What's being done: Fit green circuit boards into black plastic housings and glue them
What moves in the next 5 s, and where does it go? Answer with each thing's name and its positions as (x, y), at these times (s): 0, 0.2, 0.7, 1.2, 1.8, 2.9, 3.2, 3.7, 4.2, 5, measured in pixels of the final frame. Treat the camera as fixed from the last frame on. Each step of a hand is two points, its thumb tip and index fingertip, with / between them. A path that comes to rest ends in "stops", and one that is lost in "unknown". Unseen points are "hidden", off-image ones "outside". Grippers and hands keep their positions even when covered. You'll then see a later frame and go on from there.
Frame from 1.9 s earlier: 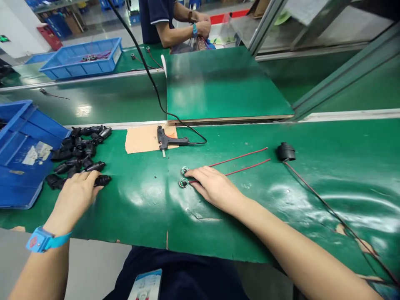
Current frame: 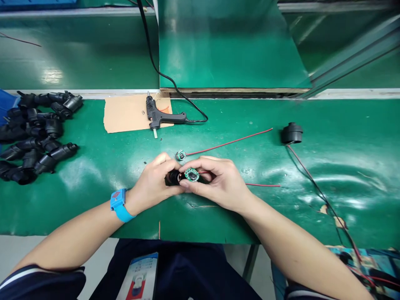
black plastic housing: (173, 178) (174, 177) (181, 176) (182, 178) (179, 183) (179, 179) (180, 177) (180, 177) (180, 175) (185, 175)
left hand: (184, 184)/(181, 176) (184, 186)/(185, 173) (190, 191)/(185, 174) (192, 192)/(183, 175) (191, 188)/(192, 177) (193, 194)/(187, 173) (192, 191)/(186, 168) (191, 191)/(184, 170) (189, 188)/(178, 168) (188, 186)/(186, 175)
right hand: (181, 181)/(180, 173) (183, 182)/(180, 170) (197, 169)/(195, 168) (193, 172)/(190, 170) (188, 187)/(184, 169) (207, 177)/(195, 175) (200, 179)/(194, 178) (197, 175)/(196, 176) (194, 175)/(191, 174) (197, 172)/(195, 172)

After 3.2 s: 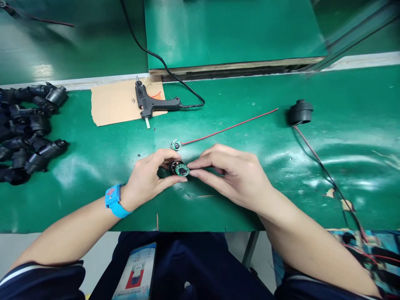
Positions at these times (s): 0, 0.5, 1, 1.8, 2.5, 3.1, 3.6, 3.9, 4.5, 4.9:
round green circuit board with red wire: (182, 170) (181, 161) (178, 164) (183, 161) (184, 161) (178, 163) (179, 166) (179, 168) (177, 168) (174, 161)
left hand: (187, 182)/(180, 158) (187, 181)/(178, 160) (185, 179)/(171, 159) (183, 177)/(181, 166) (182, 176)/(183, 167) (183, 178)/(177, 157) (182, 177)/(181, 170) (181, 177)/(181, 175) (178, 177)/(178, 175) (173, 173)/(177, 146)

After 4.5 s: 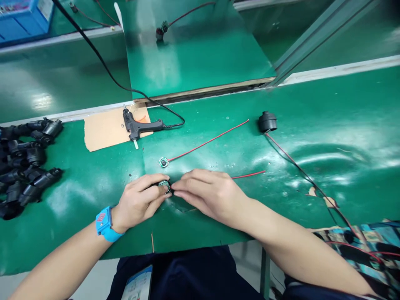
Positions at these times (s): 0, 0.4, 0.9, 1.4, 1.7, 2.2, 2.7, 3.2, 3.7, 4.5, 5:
round green circuit board with red wire: (164, 186) (159, 180) (156, 186) (139, 176) (125, 169) (124, 167) (126, 170) (126, 171) (125, 170) (121, 177) (135, 183)
black plastic housing: (164, 187) (153, 185) (141, 195) (128, 185) (115, 178) (116, 177) (121, 181) (121, 182) (120, 180) (109, 191) (121, 196)
black hot glue gun: (138, 127) (138, 127) (138, 127) (138, 127) (139, 125) (193, 164) (175, 182) (172, 182) (170, 184) (128, 134) (133, 132)
left hand: (167, 194)/(166, 192) (161, 191)/(160, 167) (161, 192)/(152, 181) (144, 181)/(134, 171) (131, 174)/(120, 166) (128, 175)/(119, 165) (128, 177)/(123, 168) (128, 178)/(123, 168) (128, 176)/(122, 168) (130, 183)/(114, 174) (142, 195)/(123, 182)
right hand: (179, 192)/(174, 189) (175, 184)/(171, 181) (165, 186)/(164, 190) (158, 136)/(147, 122) (158, 134)/(146, 121) (170, 164)/(180, 136) (173, 160)/(154, 146) (169, 172)/(157, 151) (168, 177)/(154, 152) (140, 145)/(133, 133) (146, 183)/(140, 181)

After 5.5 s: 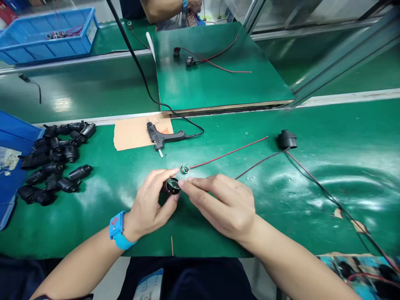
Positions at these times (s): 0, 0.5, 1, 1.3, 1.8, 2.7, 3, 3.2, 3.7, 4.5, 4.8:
round green circuit board with red wire: (174, 183) (174, 182) (171, 184) (170, 185) (175, 187) (174, 186) (173, 189) (173, 189) (175, 187) (168, 184) (208, 222)
black plastic housing: (171, 187) (170, 182) (169, 185) (169, 187) (175, 185) (172, 185) (172, 188) (172, 190) (173, 186) (167, 182) (210, 223)
left hand: (175, 192)/(180, 172) (175, 190)/(182, 174) (175, 184)/(177, 178) (175, 185)/(176, 179) (178, 189)/(183, 171) (178, 191)/(181, 176) (178, 191)/(183, 179) (179, 190)/(185, 180) (184, 202)/(182, 179) (173, 189)/(175, 175) (218, 231)/(213, 222)
right hand: (191, 189)/(182, 185) (185, 197)/(179, 187) (185, 190)/(181, 186) (183, 195)/(177, 191) (182, 193)/(176, 182) (179, 194)/(176, 182) (178, 195)/(177, 185) (177, 195)/(179, 185) (181, 199)/(175, 188) (189, 211)/(189, 193) (261, 261)/(244, 251)

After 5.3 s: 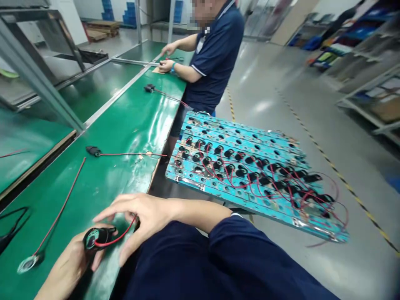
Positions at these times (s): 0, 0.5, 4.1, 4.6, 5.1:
round green circuit board with red wire: (92, 240) (154, 179) hidden hidden hidden
black plastic housing: (99, 238) (161, 179) hidden hidden hidden
right hand: (113, 258)/(94, 225) (158, 187)/(152, 173) (358, 148)/(357, 145) (177, 165)/(170, 166) (54, 262)/(24, 264)

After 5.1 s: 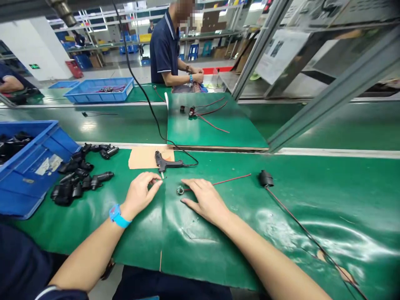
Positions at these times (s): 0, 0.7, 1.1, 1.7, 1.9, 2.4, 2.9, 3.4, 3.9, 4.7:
round green circuit board with red wire: (181, 190) (188, 194) (202, 193) (192, 201) (190, 201) (186, 196) (190, 198) (191, 202) stops
black plastic housing: (102, 178) (119, 174) (172, 194) (175, 204) (174, 203) (182, 204) (183, 204) (182, 205) (182, 203) hidden
left hand: (162, 182)/(162, 182) (124, 181)/(121, 173) (176, 200)/(175, 188) (182, 210)/(183, 198) (181, 210)/(183, 190) (184, 213)/(184, 187) (183, 211)/(183, 188) (182, 212)/(184, 189) (185, 211)/(184, 194) (183, 214)/(186, 211)
right hand: (182, 198)/(179, 182) (183, 199)/(183, 190) (192, 200)/(195, 190) (185, 211)/(185, 198) (183, 210)/(183, 198) (189, 197)/(191, 195) (192, 199)/(195, 202) (184, 210)/(184, 201) (197, 208)/(188, 194) (188, 211)/(183, 196)

